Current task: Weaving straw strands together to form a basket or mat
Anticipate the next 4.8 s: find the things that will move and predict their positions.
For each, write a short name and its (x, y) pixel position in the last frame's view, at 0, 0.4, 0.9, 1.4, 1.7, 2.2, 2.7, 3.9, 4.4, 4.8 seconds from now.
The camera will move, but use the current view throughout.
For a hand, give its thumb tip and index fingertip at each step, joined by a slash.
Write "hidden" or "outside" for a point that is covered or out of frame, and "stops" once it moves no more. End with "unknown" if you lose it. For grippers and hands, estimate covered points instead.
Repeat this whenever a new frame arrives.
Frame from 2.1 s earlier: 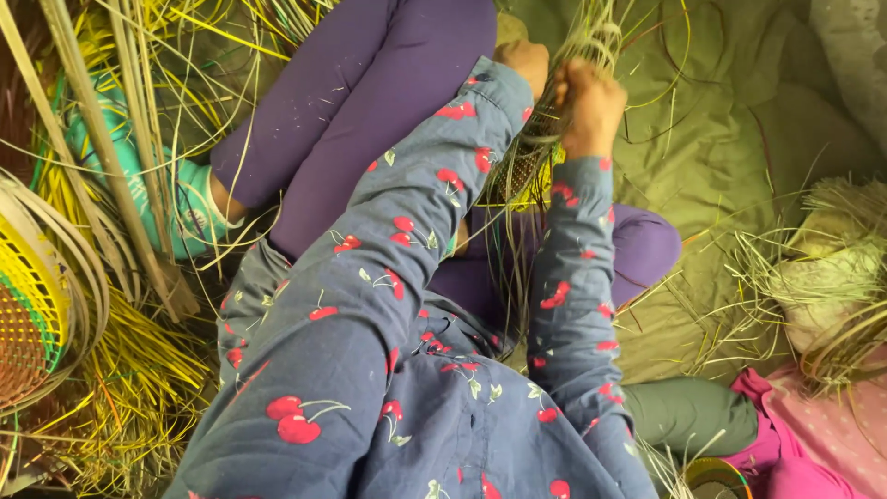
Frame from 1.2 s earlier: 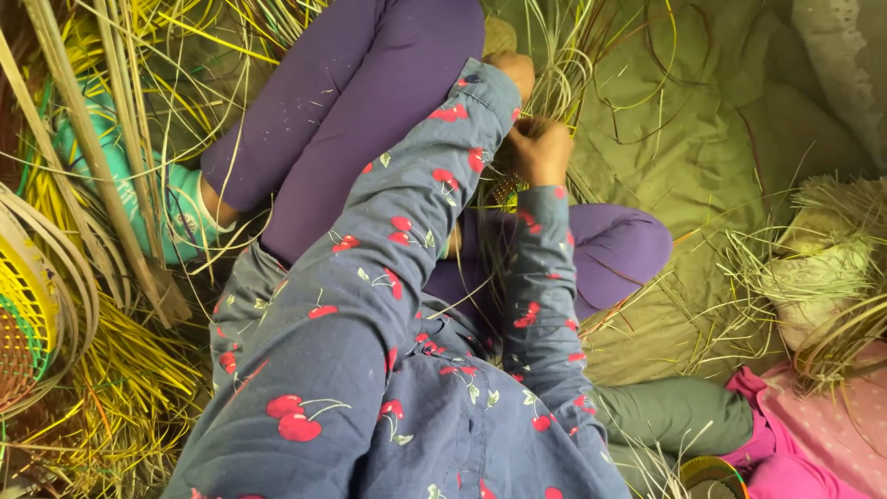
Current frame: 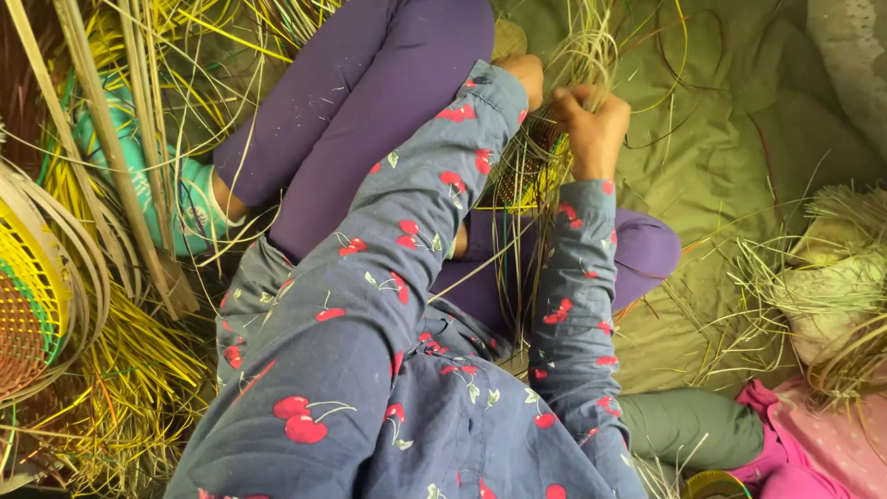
small partly woven basket: (529, 166) (523, 166) (525, 176) (520, 173) (529, 169) (527, 164) (504, 172) (526, 163) (509, 174) (508, 174)
looped bundle of straw strands: (588, 64) (575, 69) (574, 76) (579, 96) (606, 51) (589, 72) (565, 97) (588, 73) (575, 88) (576, 91)
right hand: (555, 91)/(559, 97) (539, 102)/(540, 108) (540, 125)/(538, 122) (552, 129)/(546, 126) (610, 67)/(613, 67) (561, 102)/(563, 99) (514, 136)/(517, 156) (569, 101)/(571, 99) (511, 130)/(516, 135) (518, 135)/(521, 133)

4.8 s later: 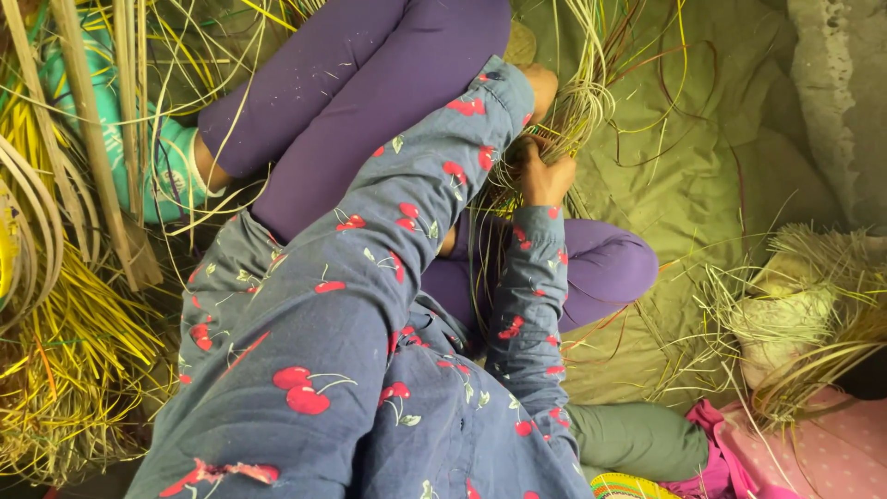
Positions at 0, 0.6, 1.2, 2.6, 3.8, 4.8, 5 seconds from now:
small partly woven basket: (506, 177) (517, 173) stops
looped bundle of straw strands: (585, 103) (596, 86) (595, 77) (591, 72) (593, 72) (626, 60) (594, 72)
right hand: (523, 139)/(525, 137) (579, 111)/(574, 111) (559, 100)/(564, 98) (552, 105)/(554, 102) (559, 103)/(568, 106) (624, 73)/(624, 81) (561, 99)/(571, 104)

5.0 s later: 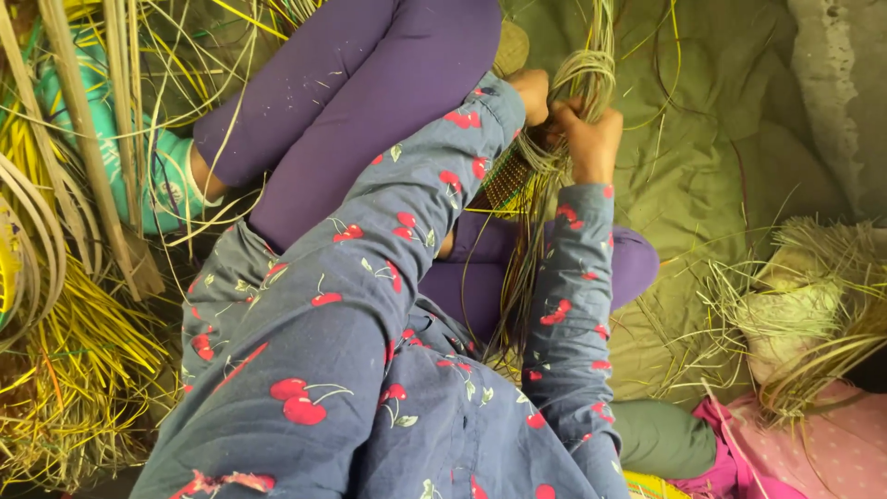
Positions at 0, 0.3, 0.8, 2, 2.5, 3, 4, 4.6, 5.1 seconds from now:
looped bundle of straw strands: (588, 75) (589, 76) (578, 95) (587, 76) (604, 94) (582, 112) (605, 84) (596, 108) (591, 86)
left hand: (541, 112)/(536, 101) (539, 112)/(532, 100) (543, 133)/(520, 105) (548, 111)/(536, 98) (554, 132)/(538, 102) (534, 125)/(539, 113) (558, 130)/(537, 101) (550, 101)/(545, 113) (539, 113)/(539, 101)
right hand: (555, 103)/(565, 108) (560, 103)/(570, 112) (535, 135)/(542, 133) (562, 108)/(564, 110) (588, 111)/(590, 115) (538, 147)/(541, 142) (584, 104)/(583, 112) (582, 127)/(579, 125) (561, 112)/(568, 113)

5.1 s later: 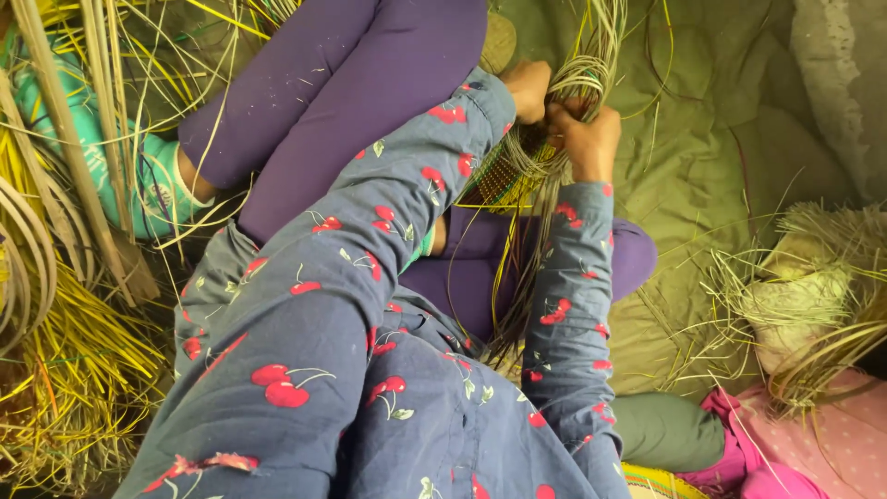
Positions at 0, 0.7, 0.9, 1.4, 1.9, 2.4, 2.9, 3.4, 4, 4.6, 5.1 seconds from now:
looped bundle of straw strands: (582, 80) (573, 97) (589, 83) (584, 76) (569, 102) (581, 114) (587, 105) (604, 91) (574, 115) (590, 113) (636, 94)
left hand: (532, 109)/(532, 97) (545, 125)/(524, 104) (544, 137)/(539, 105) (543, 115)/(535, 99) (546, 114)/(528, 100) (570, 108)/(559, 105) (552, 131)/(541, 107) (554, 135)/(542, 107) (555, 137)/(543, 116) (560, 135)/(557, 115) (567, 131)/(552, 117)
right hand: (553, 108)/(560, 109) (531, 136)/(543, 139) (585, 103)/(582, 103) (561, 103)/(568, 106) (530, 140)/(543, 146) (545, 154)/(551, 146) (557, 140)/(561, 146) (577, 114)/(589, 117) (534, 149)/(548, 164) (570, 145)/(575, 136) (619, 100)/(625, 103)

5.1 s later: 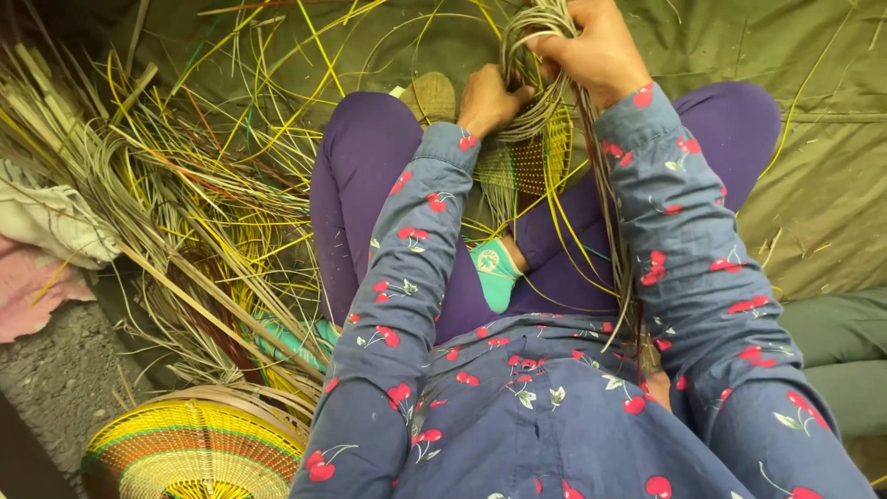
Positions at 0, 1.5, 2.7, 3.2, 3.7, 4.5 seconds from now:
looped bundle of straw strands: (541, 28) (543, 46) (551, 41) (547, 62) (544, 60) (547, 70)
right hand: (533, 46)/(538, 44) (539, 77)/(549, 70) (552, 77)/(570, 72) (554, 99)/(546, 104) (539, 93)/(543, 86) (551, 112)/(556, 109)

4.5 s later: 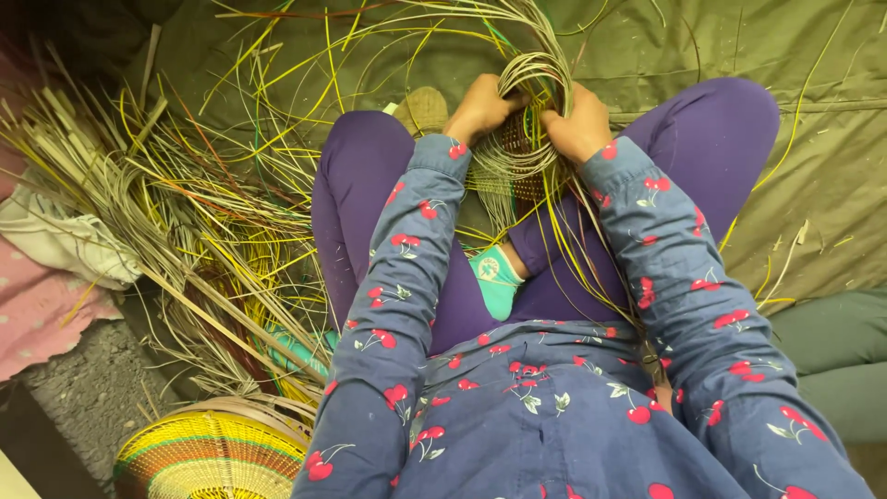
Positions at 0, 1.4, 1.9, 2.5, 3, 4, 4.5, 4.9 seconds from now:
looped bundle of straw strands: (538, 72) (534, 51) (541, 71) (540, 73) (541, 35) (546, 73) (543, 32) (552, 46)
left hand: (532, 97)/(524, 98) (533, 91)/(524, 90) (538, 98)/(528, 96) (534, 100)/(534, 90) (542, 100)/(528, 89) (537, 96)/(531, 92) (542, 94)/(526, 96) (542, 80)/(528, 88)
right hand: (543, 114)/(549, 110) (531, 83)/(533, 71) (543, 116)/(563, 115) (547, 117)/(567, 125) (535, 58)/(538, 48) (536, 128)/(570, 119) (536, 52)/(541, 45) (543, 66)/(552, 65)

